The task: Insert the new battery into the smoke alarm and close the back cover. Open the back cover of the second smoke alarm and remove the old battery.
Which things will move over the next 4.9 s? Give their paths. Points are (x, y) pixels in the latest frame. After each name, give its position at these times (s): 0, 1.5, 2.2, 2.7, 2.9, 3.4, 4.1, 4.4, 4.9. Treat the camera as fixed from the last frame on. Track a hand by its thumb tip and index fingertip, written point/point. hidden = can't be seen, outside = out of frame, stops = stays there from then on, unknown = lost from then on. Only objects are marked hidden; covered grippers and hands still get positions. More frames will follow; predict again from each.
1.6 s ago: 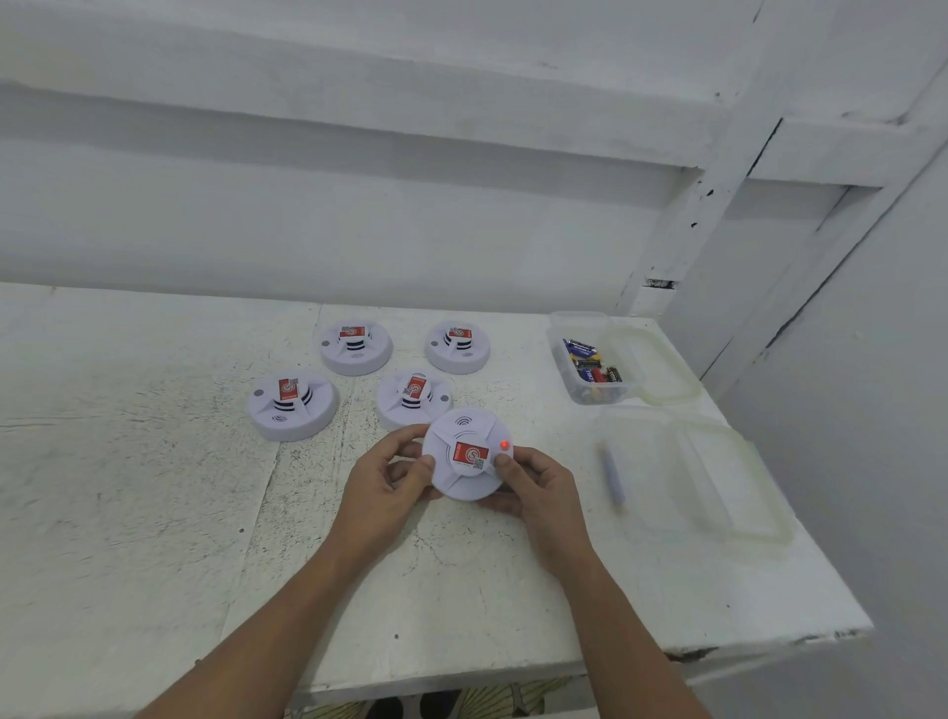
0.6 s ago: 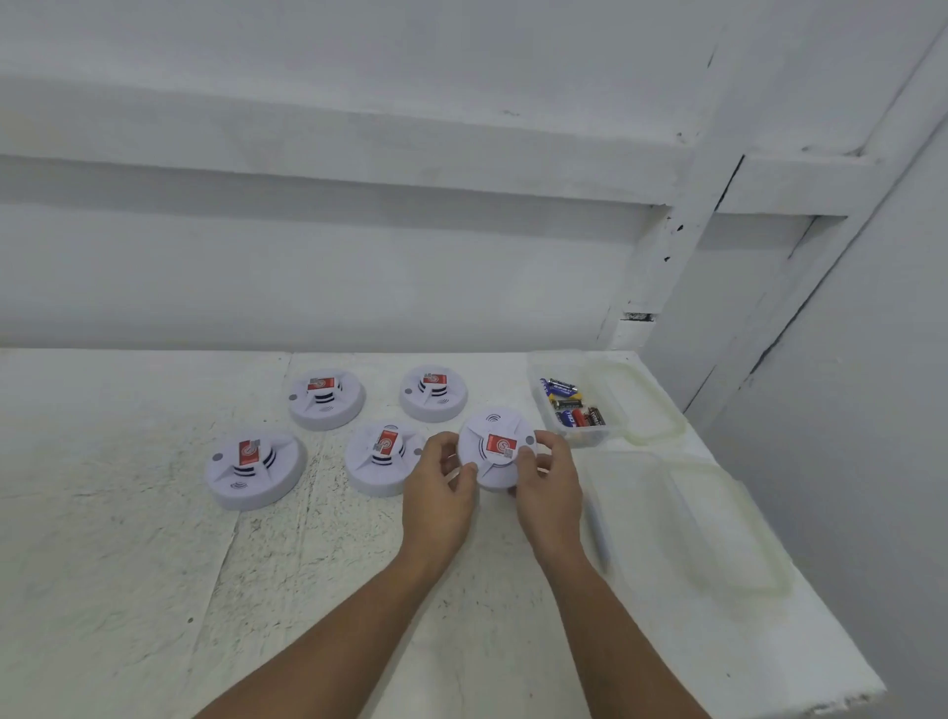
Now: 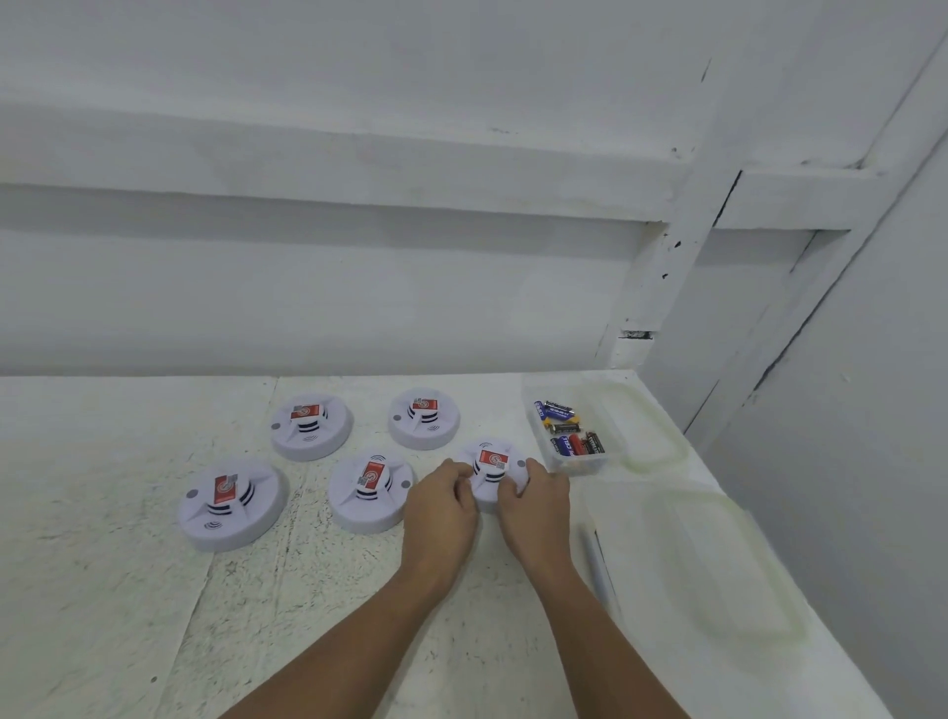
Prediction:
white round smoke alarm: (372, 491) (373, 524) (359, 620) (360, 623) (363, 619) (366, 621) (367, 622) (376, 620) (376, 624)
white plastic back cover plate: hidden hidden (343, 625) (348, 625) (352, 619) (361, 617) (385, 572) (474, 572) (476, 582)
left hand: (460, 476)/(476, 472) (339, 512)/(342, 505) (360, 693)/(355, 568) outside/(378, 559) (386, 703)/(379, 566) (377, 706)/(382, 554) (390, 706)/(376, 566) (394, 702)/(379, 570) (398, 707)/(382, 545)
right hand: (510, 476)/(518, 462) (412, 532)/(410, 493) (408, 647)/(386, 623) (385, 631)/(379, 607) (388, 630)/(380, 611) (396, 630)/(383, 615) (398, 584)/(411, 564) (474, 576)/(482, 534) (468, 564)/(470, 543)

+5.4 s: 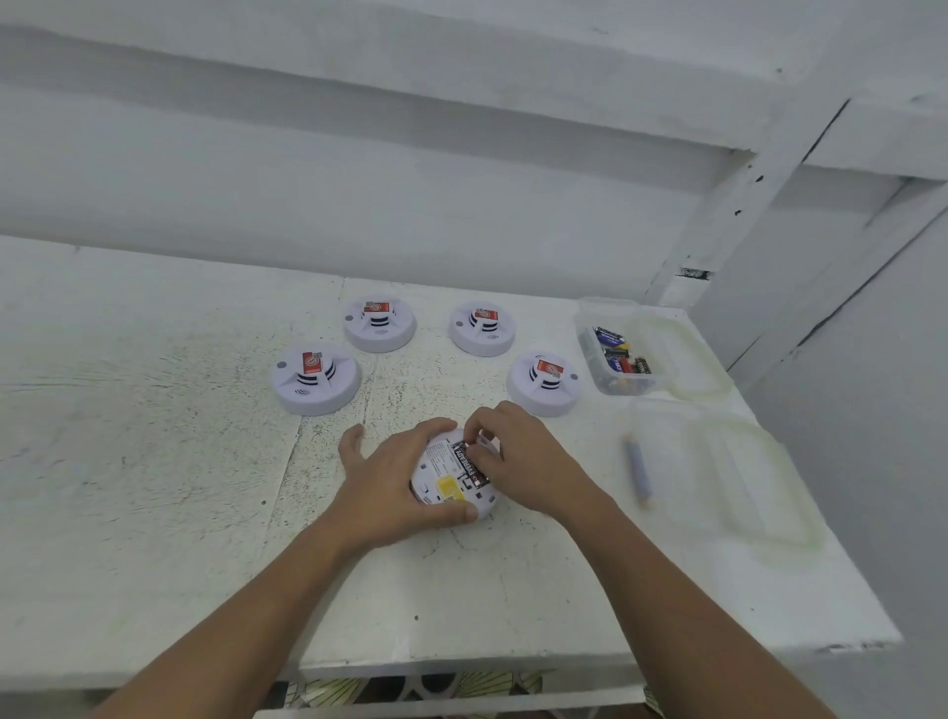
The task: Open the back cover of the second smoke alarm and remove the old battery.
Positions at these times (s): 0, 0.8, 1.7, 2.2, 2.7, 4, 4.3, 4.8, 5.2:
white plastic back cover plate: (548, 466) (558, 483) stops
black and white battery: (476, 461) (474, 456) (673, 417) (652, 449) stops
black and white battery: (465, 465) (466, 463) (469, 459) (469, 460) (471, 461) (466, 458) (467, 458) (486, 462) (587, 408)
right hand: (469, 439)/(467, 436) (473, 435)/(475, 430) (657, 434)/(667, 417) (651, 446)/(650, 438) (677, 405)/(679, 413) (489, 472)/(489, 467) (498, 476)/(477, 472) (488, 454)/(475, 452) (589, 396)/(573, 390)

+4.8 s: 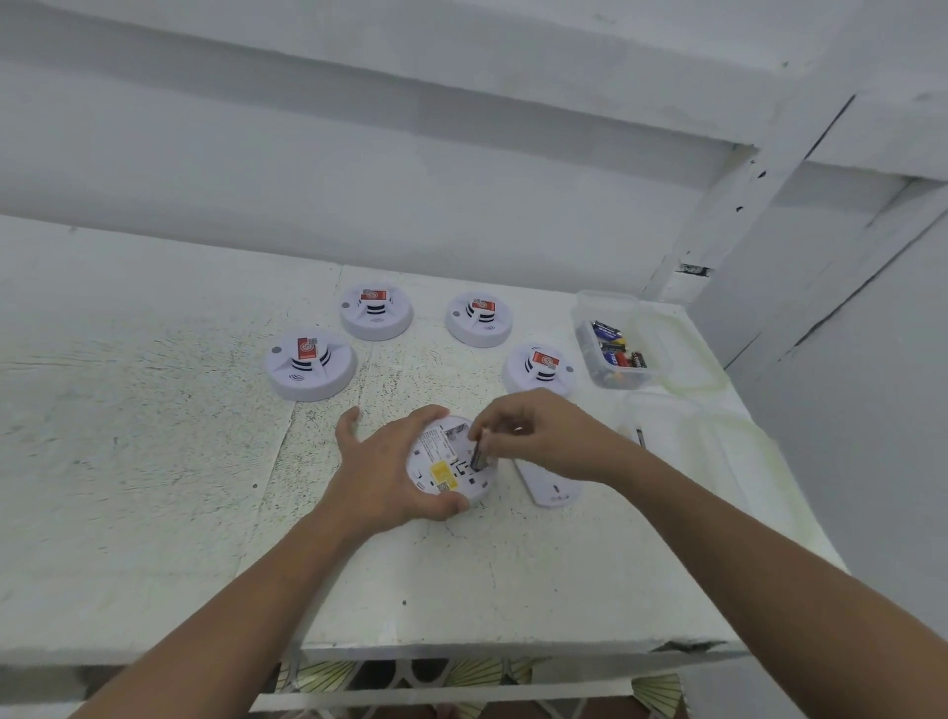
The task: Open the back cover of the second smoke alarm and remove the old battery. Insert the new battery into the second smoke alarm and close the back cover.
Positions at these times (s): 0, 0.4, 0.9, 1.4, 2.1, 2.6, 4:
white round smoke alarm: (449, 460) (452, 459) (453, 459) (454, 459) (463, 442) (470, 411) (468, 410)
black and white battery: (478, 451) (581, 399) (664, 482) (656, 485) stops
left hand: (472, 498)/(449, 406) (473, 501)/(449, 407) (471, 501)/(450, 408) (474, 499)/(450, 407) (485, 477)/(458, 392) (491, 444)/(461, 366) (492, 444)/(460, 366)
right hand: (480, 442)/(468, 440) (583, 387)/(567, 380) (659, 459)/(665, 458) (653, 460)/(657, 466) (666, 350)/(668, 367) (630, 346)/(609, 343) (487, 385)/(484, 378)

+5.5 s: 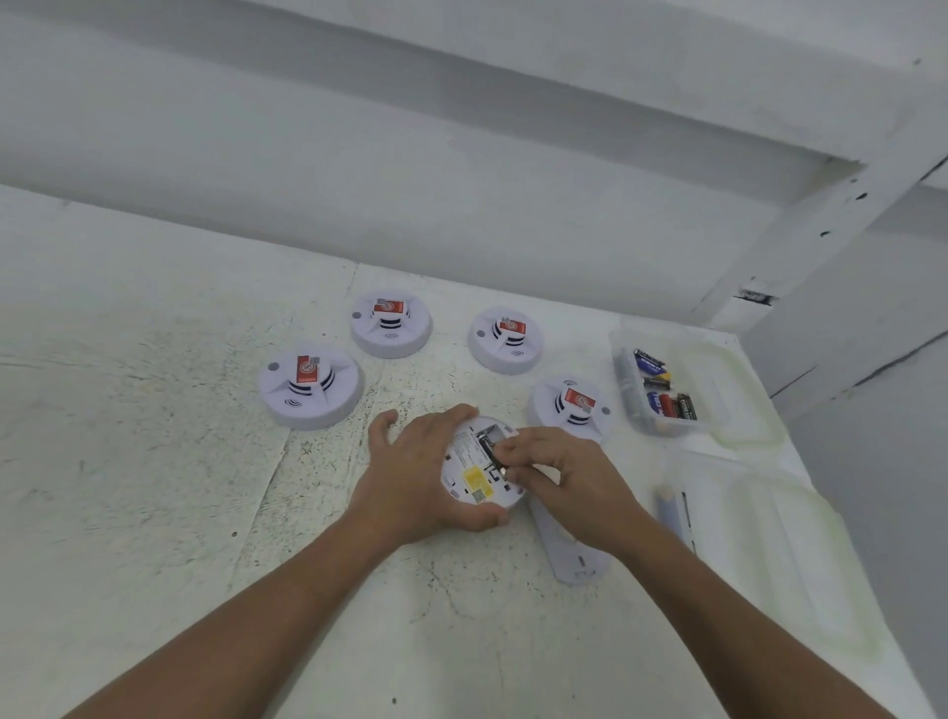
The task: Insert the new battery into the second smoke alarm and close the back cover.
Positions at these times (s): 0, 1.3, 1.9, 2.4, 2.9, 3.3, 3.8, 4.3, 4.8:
black and red battery: hidden hidden hidden (653, 355) (536, 407) (512, 433) (506, 447) stops
right hand: (509, 467)/(496, 451) (663, 369)/(656, 372) (648, 367)/(649, 367) (652, 342)/(668, 320) (531, 416)/(537, 384) (504, 444)/(508, 416) (496, 445)/(500, 429) (494, 455)/(497, 437) (493, 436)/(498, 443)

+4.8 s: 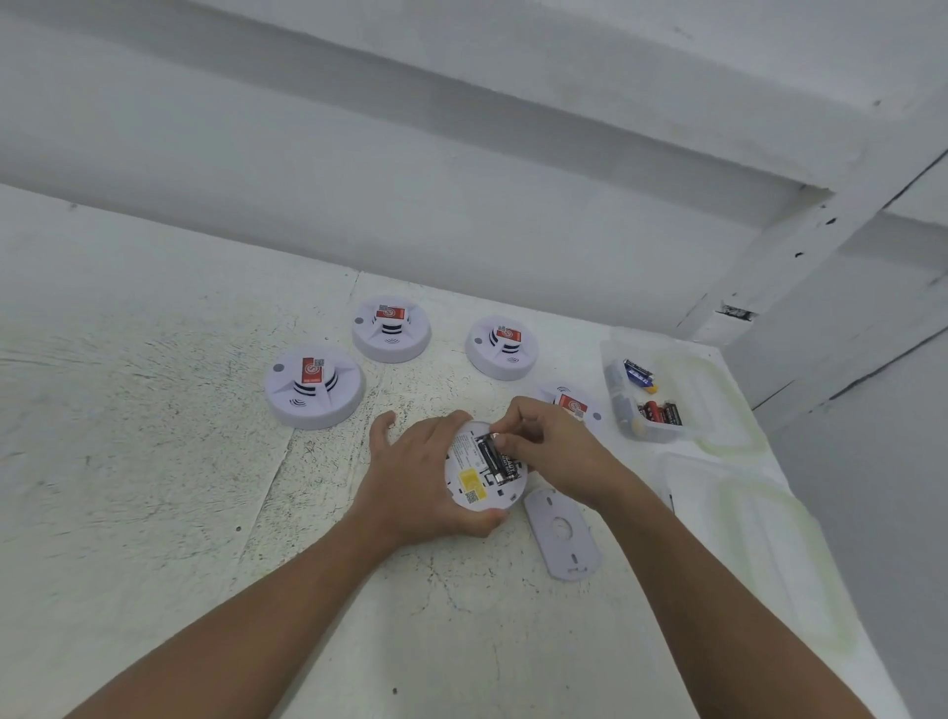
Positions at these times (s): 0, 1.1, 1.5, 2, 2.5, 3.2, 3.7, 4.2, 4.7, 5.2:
white plastic back cover plate: (561, 532) (561, 532) (561, 532) (555, 519) (562, 470) (479, 461) stops
left hand: (505, 513)/(467, 417) (504, 511)/(468, 419) (503, 513)/(471, 411) (506, 520)/(469, 415) (483, 543)/(466, 421) (480, 531)/(471, 431) (478, 525)/(469, 428) (479, 527)/(471, 430) stops
right hand: (491, 437)/(497, 443) (488, 438)/(485, 433) (525, 437)/(513, 430) (538, 536)/(557, 524) (564, 491)/(566, 494) (509, 473)/(481, 458) (506, 474)/(452, 454) (487, 474)/(448, 454) (482, 477)/(448, 451) (485, 482)/(476, 433)

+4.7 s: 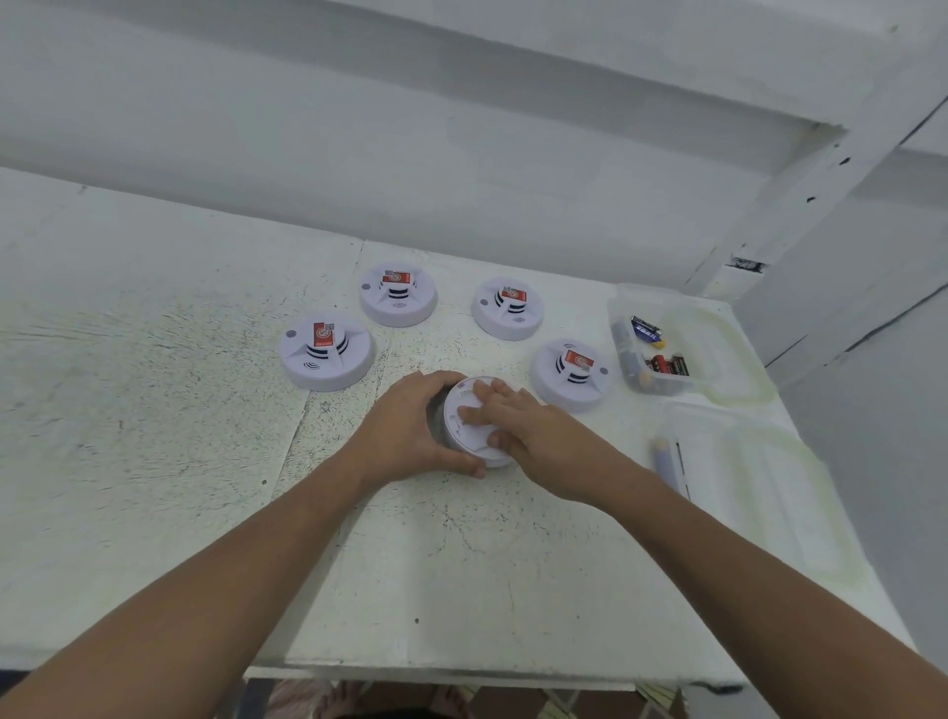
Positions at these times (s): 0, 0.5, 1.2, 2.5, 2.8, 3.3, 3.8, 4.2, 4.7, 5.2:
white round smoke alarm: (481, 421) (484, 422) (492, 397) (495, 406) (495, 407) (495, 408) (489, 408) (482, 408) (478, 413) (479, 415)
left hand: (491, 476)/(478, 385) (494, 479)/(480, 388) (459, 392)/(468, 396) (462, 409)/(456, 416) (463, 409)/(456, 417) (458, 408)/(455, 418) (452, 407)/(458, 393) (448, 407)/(449, 362) (446, 412)/(452, 371) (455, 429)/(455, 375)
right hand: (492, 428)/(458, 406) (495, 433)/(484, 388) (519, 404)/(517, 394) (529, 402)/(521, 422) (528, 401)/(519, 422) (529, 405)/(520, 419) (524, 416)/(510, 416) (515, 419)/(507, 414) (510, 422)/(521, 380) (501, 441)/(512, 382)

